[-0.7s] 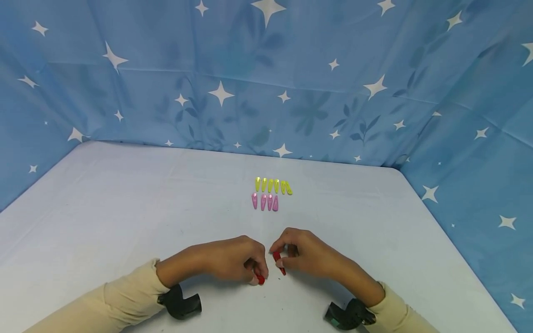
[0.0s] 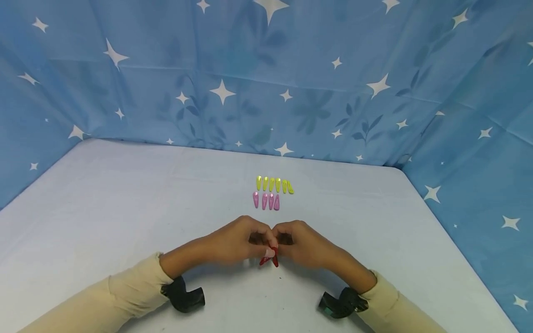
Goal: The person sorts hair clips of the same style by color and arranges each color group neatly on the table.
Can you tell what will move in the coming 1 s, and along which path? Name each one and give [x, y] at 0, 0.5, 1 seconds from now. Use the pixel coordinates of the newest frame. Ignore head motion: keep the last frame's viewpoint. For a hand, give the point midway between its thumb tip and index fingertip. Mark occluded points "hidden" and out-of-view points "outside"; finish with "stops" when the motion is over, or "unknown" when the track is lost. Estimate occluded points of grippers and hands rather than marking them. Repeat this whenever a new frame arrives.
red hair clip: [266, 259] [259, 222] [256, 222]
red hair clip: [275, 257] [272, 230] [265, 223]
left hand: [278, 256] [267, 218] [259, 216]
right hand: [272, 251] [272, 223] [269, 216]

